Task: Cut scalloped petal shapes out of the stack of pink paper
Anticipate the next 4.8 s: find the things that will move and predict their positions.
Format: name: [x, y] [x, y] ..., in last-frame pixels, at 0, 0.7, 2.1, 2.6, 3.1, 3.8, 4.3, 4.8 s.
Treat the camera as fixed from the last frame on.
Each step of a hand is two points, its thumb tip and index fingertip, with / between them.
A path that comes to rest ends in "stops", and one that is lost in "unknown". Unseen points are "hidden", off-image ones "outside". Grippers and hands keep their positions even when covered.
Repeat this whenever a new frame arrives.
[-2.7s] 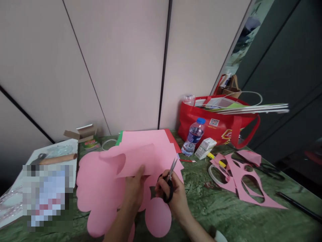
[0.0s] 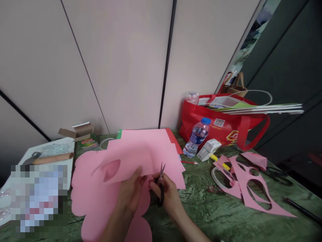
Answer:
black-handled scissors: [160, 184] [168, 179] [162, 187] [156, 194] [162, 188] [160, 191] [159, 190] [155, 188]
pink paper sheet with round cutout: [130, 165] [139, 168] [137, 163] [135, 163] [139, 164] [139, 164] [139, 164] [137, 163]
left hand: [143, 168]/[137, 163] [152, 175]/[147, 169] [142, 167]/[142, 170] [142, 167]/[145, 173] [146, 170]/[147, 171] [147, 171]/[145, 168] [146, 171]/[145, 170] [144, 169]/[145, 170]
right hand: [150, 184]/[154, 179] [157, 180]/[162, 174] [151, 189]/[151, 182] [146, 202]/[146, 193] [152, 189]/[151, 183] [149, 200]/[149, 186] [152, 197]/[148, 186] [150, 198]/[144, 183]

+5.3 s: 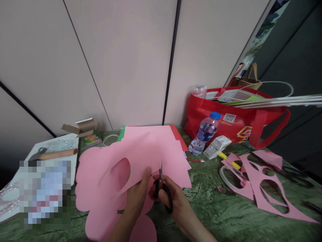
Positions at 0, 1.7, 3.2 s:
left hand: [149, 168]/[148, 168] [152, 170]/[156, 173] unknown
right hand: [159, 189]/[154, 180] [155, 194]/[156, 185] [159, 186]/[162, 182]

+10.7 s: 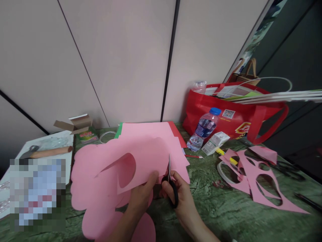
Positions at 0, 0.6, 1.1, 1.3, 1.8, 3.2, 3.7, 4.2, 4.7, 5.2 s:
left hand: [154, 171]/[155, 176] [153, 172]/[151, 180] [153, 172]/[150, 183] [154, 170]/[151, 181] [157, 170]/[158, 174] [155, 170]/[152, 172] [153, 169]/[152, 169] [152, 169]/[151, 169] [154, 168]/[152, 166] [154, 170]/[153, 163]
right hand: [161, 182]/[163, 180] [159, 184]/[163, 182] [159, 184]/[162, 184] [157, 185]/[160, 185] [158, 183]/[163, 175] [159, 180]/[164, 174] [159, 180]/[163, 174] [159, 182]/[163, 176] [158, 182]/[163, 175] [159, 181]/[165, 173]

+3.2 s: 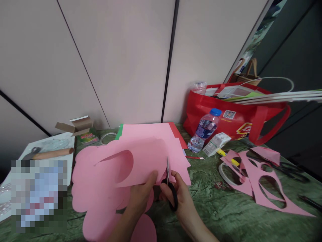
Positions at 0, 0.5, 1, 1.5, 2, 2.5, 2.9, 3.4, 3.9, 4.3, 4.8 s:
pink paper sheet with round cutout: [141, 161] [141, 160] [141, 160] [141, 159] [143, 159] [143, 159] [143, 159] [143, 158] [144, 158] stops
left hand: [155, 172]/[153, 173] [154, 171]/[152, 170] [152, 170]/[152, 170] [154, 170]/[153, 167] [155, 171]/[154, 165] [154, 171]/[154, 167] [153, 169]/[152, 164] [152, 168]/[150, 158] [152, 169]/[151, 168] [153, 167]/[151, 170] [154, 167]/[154, 176]

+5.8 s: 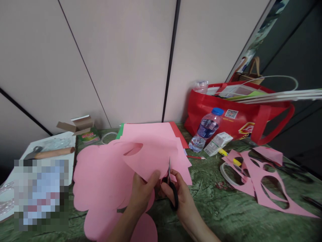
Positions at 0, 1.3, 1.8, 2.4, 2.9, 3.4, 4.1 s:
right hand: [161, 182]/[166, 173] [161, 181]/[166, 173] [161, 181]/[166, 174] [162, 182]/[165, 174] [159, 183]/[163, 176] [158, 184]/[163, 177] [158, 186]/[163, 183]

